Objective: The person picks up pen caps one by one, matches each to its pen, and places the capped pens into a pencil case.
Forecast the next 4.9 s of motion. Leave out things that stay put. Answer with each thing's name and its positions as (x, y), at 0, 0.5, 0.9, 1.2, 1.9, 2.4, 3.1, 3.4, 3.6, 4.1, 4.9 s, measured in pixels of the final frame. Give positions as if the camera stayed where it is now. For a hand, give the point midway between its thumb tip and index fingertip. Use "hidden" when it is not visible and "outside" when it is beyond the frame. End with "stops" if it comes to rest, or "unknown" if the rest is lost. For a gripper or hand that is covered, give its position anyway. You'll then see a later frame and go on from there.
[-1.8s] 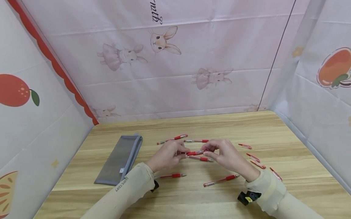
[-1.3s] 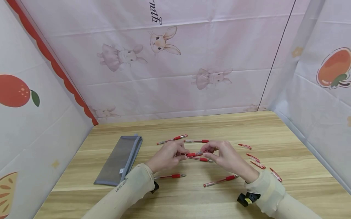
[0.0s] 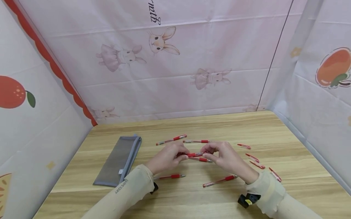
red gel pen: (186, 155) (187, 156) (187, 157) (187, 156) (178, 152) (173, 150) (170, 153) stops
clear pen cap with red clip: (199, 155) (199, 155) (199, 157) (198, 156) (188, 150) (183, 149) (179, 150) stops
left hand: (187, 157) (188, 157) (188, 158) (188, 157) (177, 153) (172, 151) (169, 153) (168, 152) (169, 154) (171, 163) (167, 178)
right hand: (200, 155) (200, 155) (200, 156) (200, 156) (202, 154) (206, 154) (213, 152) (217, 151) (219, 150) (227, 148) (242, 147)

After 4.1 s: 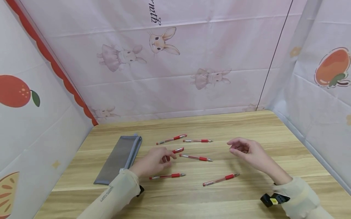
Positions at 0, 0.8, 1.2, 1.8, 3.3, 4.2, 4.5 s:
red gel pen: (168, 176) (168, 176) (168, 176) (168, 177) (166, 172) (167, 169) (168, 169)
left hand: (171, 162) (167, 177) (165, 178) (163, 178) (163, 174) (163, 171) (163, 170)
right hand: (226, 147) (241, 147) (252, 151) (267, 168) (270, 175) (271, 173) (269, 170)

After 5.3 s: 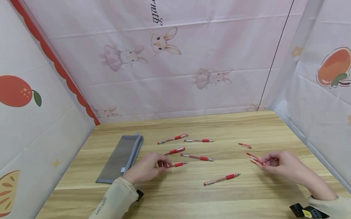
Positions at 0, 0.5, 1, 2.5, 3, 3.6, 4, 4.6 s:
red gel pen: (172, 166) (172, 165) (175, 163) (180, 161) (183, 162) (187, 164) stops
clear pen cap with red clip: (259, 162) (248, 157) (236, 155) (215, 155) (210, 156) (207, 161) (206, 162) (201, 164)
left hand: (166, 167) (167, 166) (170, 164) (176, 162) (178, 163) (182, 164) stops
right hand: (258, 166) (246, 161) (234, 158) (214, 158) (209, 159) (204, 162) (202, 163) (201, 164)

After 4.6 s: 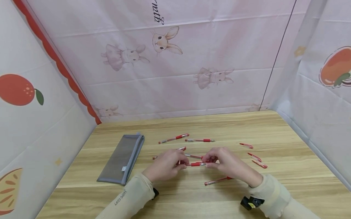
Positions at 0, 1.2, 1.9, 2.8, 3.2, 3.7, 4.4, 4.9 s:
red gel pen: (189, 165) (187, 168) (179, 169) (172, 169) (171, 171) (171, 175) stops
clear pen cap with red clip: (202, 164) (199, 167) (192, 166) (184, 166) (184, 168) (186, 172) stops
left hand: (185, 165) (183, 169) (174, 172) (167, 172) (167, 172) (167, 171) (174, 168) (185, 168)
right hand: (202, 164) (199, 167) (202, 164) (212, 161) (213, 161) (214, 161) (219, 159) (228, 158)

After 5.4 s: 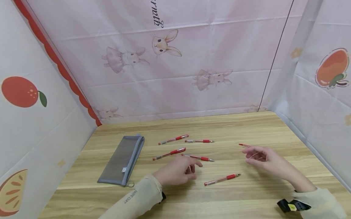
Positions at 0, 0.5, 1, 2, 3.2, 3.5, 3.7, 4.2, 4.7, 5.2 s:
red gel pen: (222, 179) (222, 179) (222, 179) (222, 180) (220, 180) (219, 178) (218, 177) (214, 175) (210, 174) (208, 174)
left hand: (196, 172) (206, 176) (211, 178) (212, 183) (208, 182) (207, 181) (206, 180) (202, 178) (198, 176) (196, 176)
right hand: (241, 156) (253, 156) (257, 161) (257, 166) (258, 167) (257, 167) (257, 167) (258, 168) stops

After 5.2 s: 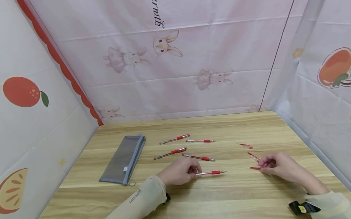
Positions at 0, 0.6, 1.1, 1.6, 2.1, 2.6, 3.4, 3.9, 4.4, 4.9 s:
red gel pen: (208, 173) (203, 172) (197, 170) (192, 167) (191, 166) (192, 165) (193, 168) (195, 169) stops
clear pen cap with red clip: (257, 168) (250, 167) (242, 165) (232, 164) (224, 165) (217, 164) (212, 166) (211, 168) stops
left hand: (196, 175) (191, 174) (186, 174) (180, 170) (179, 169) (178, 168) (180, 170) (181, 171) stops
right hand: (256, 169) (249, 168) (241, 167) (231, 166) (223, 165) (216, 164) (213, 166) (210, 169) stops

